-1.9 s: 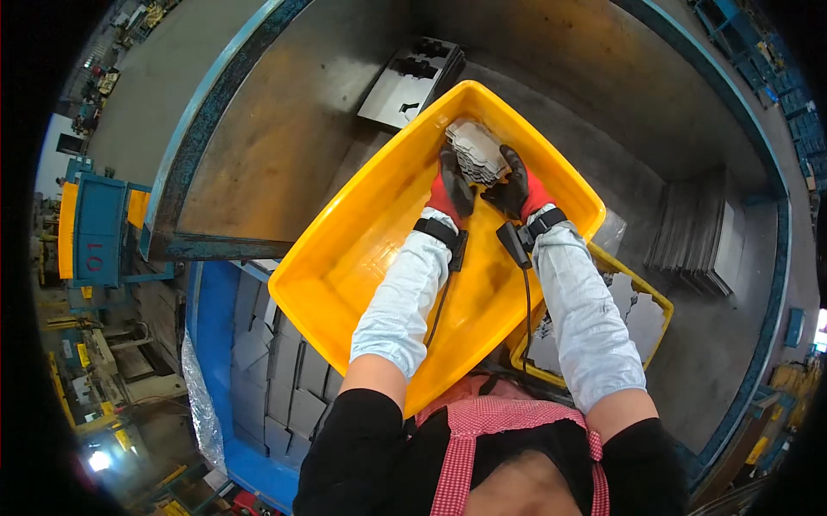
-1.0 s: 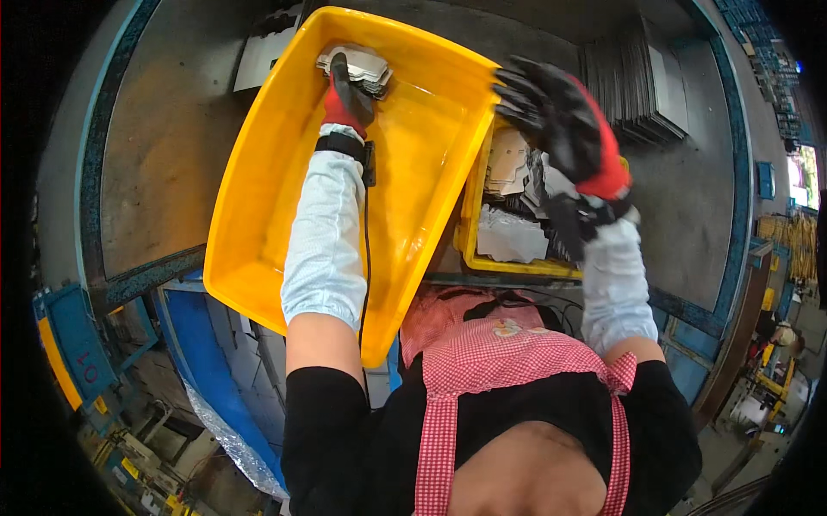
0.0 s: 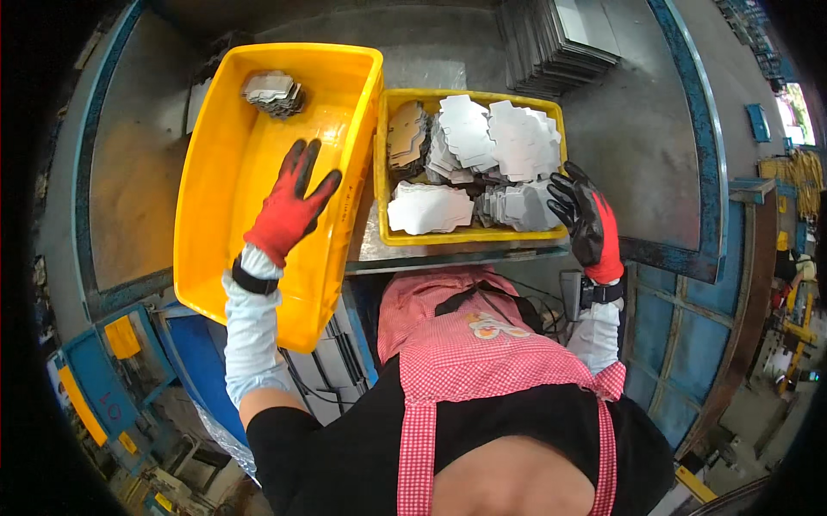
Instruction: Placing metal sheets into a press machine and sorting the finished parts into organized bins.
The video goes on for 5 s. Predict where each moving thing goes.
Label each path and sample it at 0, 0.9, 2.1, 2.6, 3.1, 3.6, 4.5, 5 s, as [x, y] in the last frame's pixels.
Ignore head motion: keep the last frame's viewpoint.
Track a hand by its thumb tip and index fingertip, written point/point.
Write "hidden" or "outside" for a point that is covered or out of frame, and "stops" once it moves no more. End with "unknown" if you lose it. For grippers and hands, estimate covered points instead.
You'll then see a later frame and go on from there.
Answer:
flat stamped metal part: [523, 139] [523, 139] [505, 125] [534, 170] [341, 137] [272, 79] stops
left hand: [313, 197]/[335, 166] [459, 313]/[427, 290] [441, 329]/[407, 317] [479, 262]/[451, 229] [318, 139]/[331, 141] [264, 78]/[261, 78] [273, 105]/[252, 98] [347, 322]/[305, 329]
right hand: [589, 189]/[570, 169] [576, 201]/[558, 180] [500, 109]/[507, 87] [541, 148]/[534, 118] [453, 148]/[449, 83] [523, 189]/[519, 148] [584, 217]/[592, 189] [551, 231]/[547, 199]

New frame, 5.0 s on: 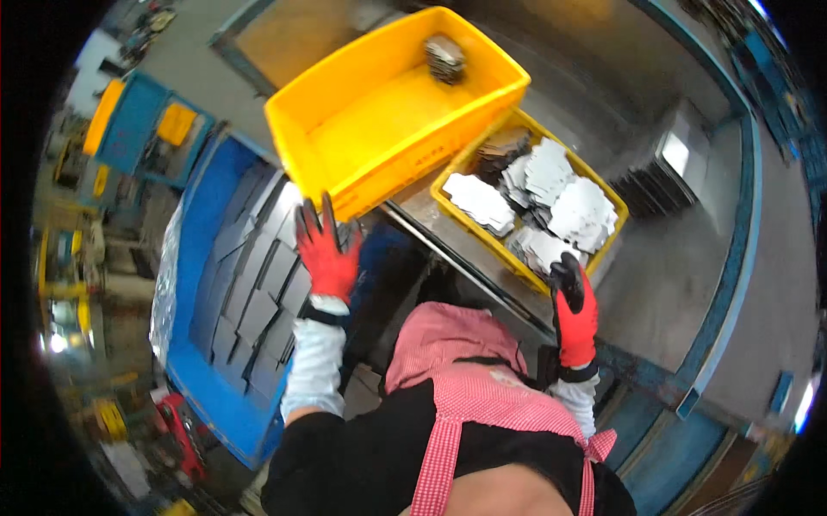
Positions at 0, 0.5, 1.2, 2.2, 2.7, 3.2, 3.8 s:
left hand: [356, 227]/[327, 198] [380, 375]/[376, 379] [385, 427]/[382, 423] [403, 431]/[407, 427] [479, 413]/[480, 412] [469, 432]/[469, 430] [461, 448]/[466, 440]
right hand: [559, 287]/[572, 258] [532, 300]/[533, 272] [352, 391]/[333, 361] [295, 339]/[292, 340] [337, 269]/[341, 274] [329, 281]/[331, 279] [352, 288]/[351, 276]

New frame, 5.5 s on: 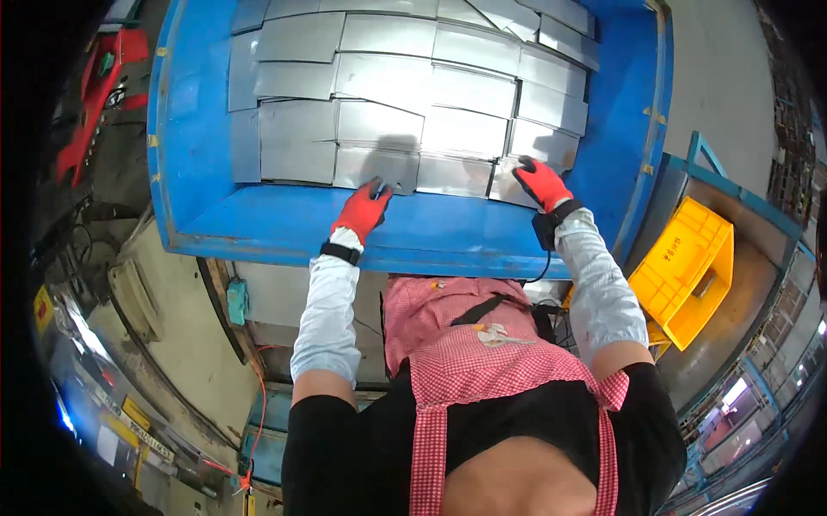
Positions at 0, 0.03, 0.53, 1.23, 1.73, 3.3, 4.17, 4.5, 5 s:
stack of rectangular metal sheets: [381, 125] [381, 125] [381, 125] [375, 116] [387, 105] [382, 67] [419, 110] [421, 118] [418, 131]
left hand: [389, 189]/[379, 183] [388, 182]/[377, 177] [327, 103]/[333, 102] [367, 111]/[382, 116] [377, 93]/[388, 94] [377, 59]/[383, 67] [398, 115]/[405, 117] [408, 116]/[411, 118] [401, 135]/[406, 137]
right hand: [516, 170]/[521, 163] [511, 164]/[517, 156] [515, 46]/[508, 42] [429, 99]/[429, 103] [423, 87]/[438, 78] [436, 67]/[425, 72] [460, 133]/[458, 128] [463, 136]/[466, 125] [470, 154]/[461, 138]

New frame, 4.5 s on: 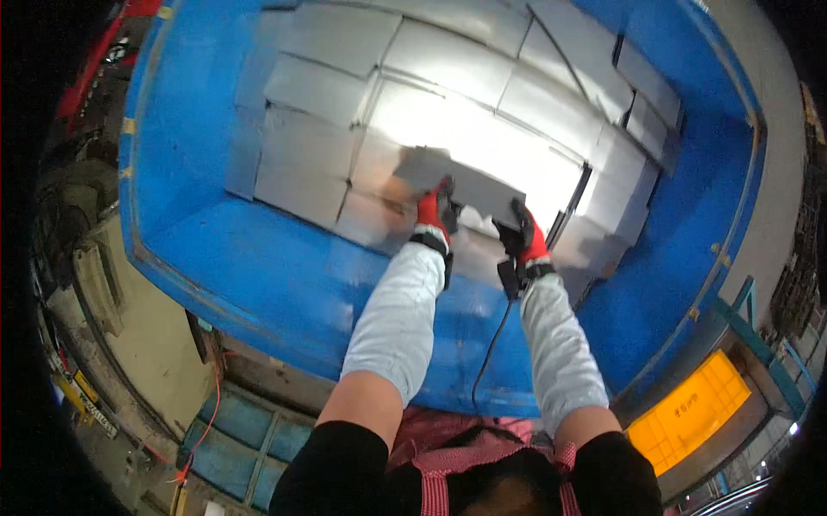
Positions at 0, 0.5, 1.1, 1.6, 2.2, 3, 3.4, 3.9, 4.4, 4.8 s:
stack of rectangular metal sheets: [465, 187] [458, 205] [486, 168] [487, 156] [481, 156] [478, 186] [485, 182] [473, 196] [488, 201] [535, 357]
left hand: [451, 181]/[454, 184] [435, 205]/[441, 207] [437, 139]/[414, 144] [449, 142]/[429, 123] [441, 158]/[448, 161] [430, 192]/[441, 193] [425, 179]/[420, 178] [434, 172]/[422, 164] [448, 175]/[437, 176] [486, 337]/[481, 322]
right hand: [507, 222]/[514, 207] [510, 250]/[506, 228] [542, 178]/[556, 170] [530, 177]/[549, 172] [487, 149]/[512, 124] [537, 211]/[536, 214] [523, 208]/[519, 214] [519, 223]/[515, 231] [532, 221]/[531, 231] [618, 349]/[626, 324]

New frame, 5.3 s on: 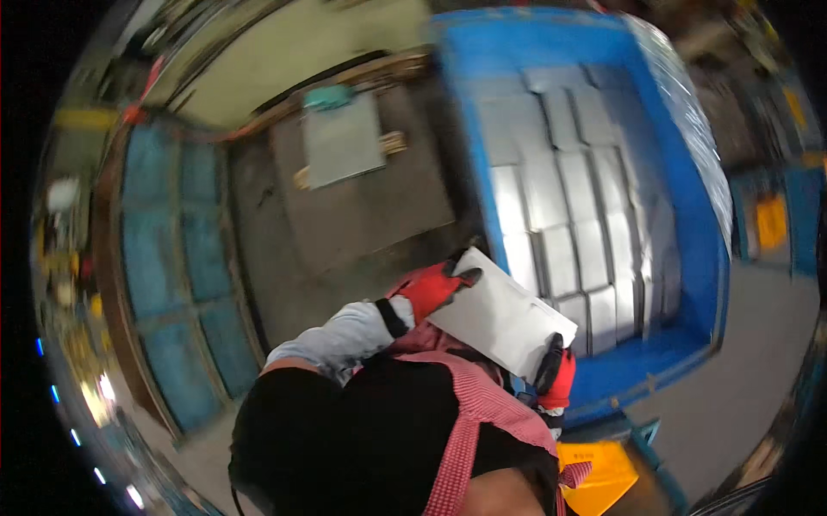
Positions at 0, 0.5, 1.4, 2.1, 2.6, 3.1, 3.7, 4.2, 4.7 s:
stack of rectangular metal sheets: [501, 313] [370, 325] [253, 220] [208, 51] [191, 17] stops
left hand: [476, 278]/[469, 277] [318, 311]/[331, 308] [216, 220]/[226, 230] [179, 73]/[184, 77] [167, 27]/[170, 28] [147, 23]/[146, 31] [147, 50]/[138, 56] [204, 16]/[202, 5] [223, 15]/outside
right hand: [557, 344]/[551, 345] [441, 318]/[450, 332] [286, 185]/[296, 182] [255, 8]/[259, 16] outside outside outside [343, 13]/[357, 6] [396, 84]/[396, 90]

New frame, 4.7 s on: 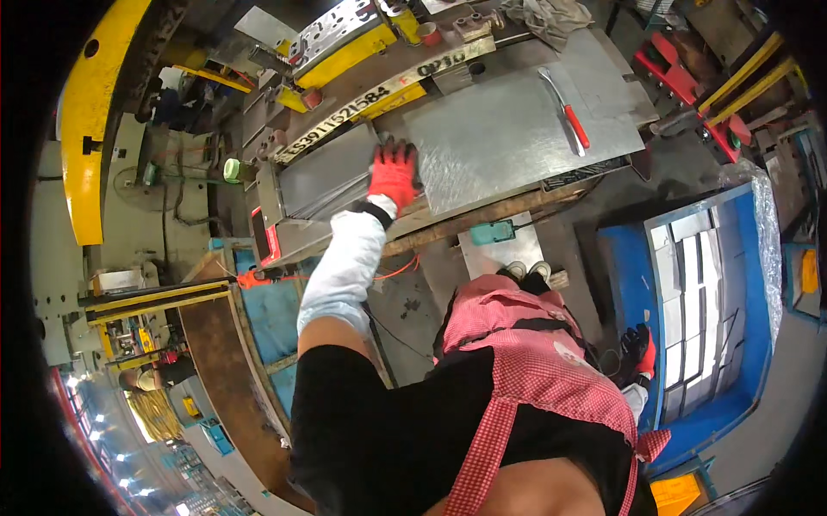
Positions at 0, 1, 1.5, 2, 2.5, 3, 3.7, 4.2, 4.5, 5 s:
left hand: [419, 191]/[413, 149] [400, 183]/[407, 155] [494, 267]/[512, 242] [514, 273]/[527, 249] [564, 327]/[566, 304] [600, 344]/[601, 324] [621, 331]/[617, 317] [605, 322]/[601, 311] [615, 354]/[612, 341] [628, 386]/[630, 374]
right hand: [644, 329]/[637, 323] [622, 352]/[626, 341] [560, 409]/[561, 404] [545, 427]/[548, 422] [574, 444]/[578, 437] [588, 457]/[587, 448] [660, 432]/[658, 427] [672, 410]/[669, 409] [658, 423]/[660, 424] [646, 436]/[650, 436]

